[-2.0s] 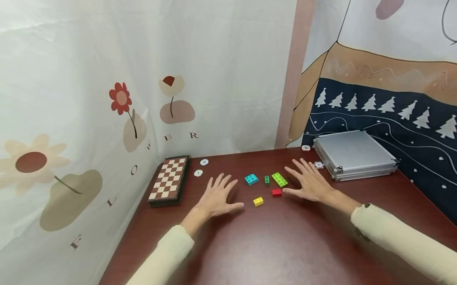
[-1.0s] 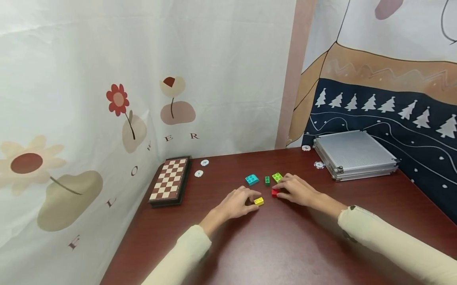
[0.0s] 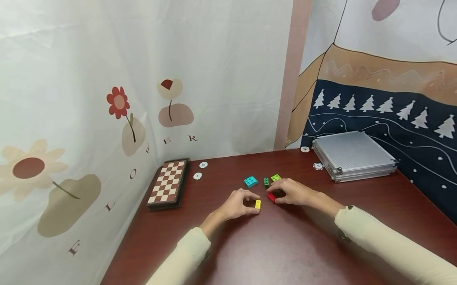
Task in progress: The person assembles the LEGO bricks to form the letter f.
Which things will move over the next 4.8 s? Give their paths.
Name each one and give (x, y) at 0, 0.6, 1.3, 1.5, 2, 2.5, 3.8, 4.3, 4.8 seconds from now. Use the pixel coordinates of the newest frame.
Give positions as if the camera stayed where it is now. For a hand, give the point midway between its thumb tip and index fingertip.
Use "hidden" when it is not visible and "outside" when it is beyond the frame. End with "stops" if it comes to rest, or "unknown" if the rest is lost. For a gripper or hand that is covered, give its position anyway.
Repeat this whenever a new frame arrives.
red LEGO brick: (271, 197) (266, 194) (259, 199) (257, 200) (257, 200) (256, 200) (249, 200) stops
long lime green LEGO brick: (276, 178) (276, 178) (276, 178) (276, 178) (276, 178) (276, 178) (281, 182) (281, 181) (264, 185)
left hand: (254, 206) (253, 206) (253, 206) (253, 206) (253, 205) (252, 205) (244, 203) stops
right hand: (265, 197) (259, 197) (251, 202) (251, 202) (250, 203) (251, 201) (274, 183) (274, 182) (257, 187)

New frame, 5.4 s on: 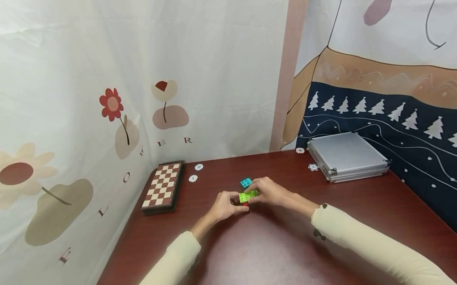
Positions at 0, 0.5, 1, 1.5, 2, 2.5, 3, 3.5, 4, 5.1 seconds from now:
small dark green LEGO brick: (262, 183) (262, 183) (262, 183) (262, 183) (262, 183) (262, 183) (262, 184) (263, 185) (261, 181) (244, 194)
right hand: (240, 199) (237, 201) (238, 201) (238, 202) (244, 190) (256, 182) (255, 184) (255, 185) (253, 182) (235, 196)

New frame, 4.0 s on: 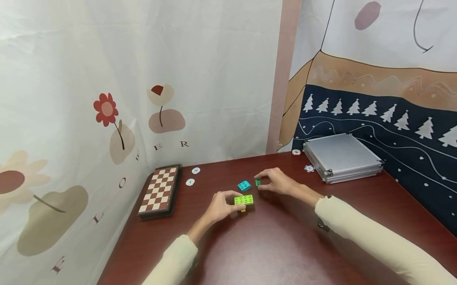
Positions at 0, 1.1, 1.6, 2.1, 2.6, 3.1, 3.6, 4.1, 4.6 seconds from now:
small dark green LEGO brick: (258, 183) (242, 197) stops
right hand: (250, 184) (233, 199) (232, 199) (232, 200) (234, 197) (242, 183) (239, 185) (239, 185) (242, 180)

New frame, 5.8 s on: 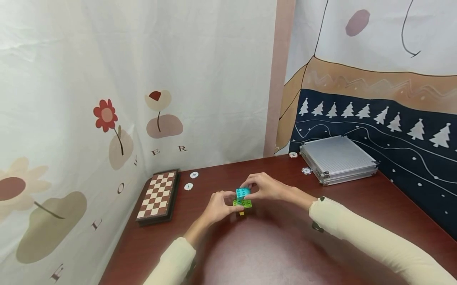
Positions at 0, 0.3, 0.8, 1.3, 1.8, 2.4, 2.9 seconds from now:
yellow LEGO brick: (241, 213) (242, 213) (242, 213) (242, 213) (242, 213) (244, 213) (251, 208)
small dark green LEGO brick: (240, 200) (240, 201) hidden hidden hidden (243, 201) (248, 194)
left hand: (235, 202) (235, 203) (236, 202) (236, 203) (236, 203) (238, 202) (242, 192)
right hand: (237, 196) (235, 198) (235, 199) (235, 200) (235, 200) (238, 197) (248, 190)

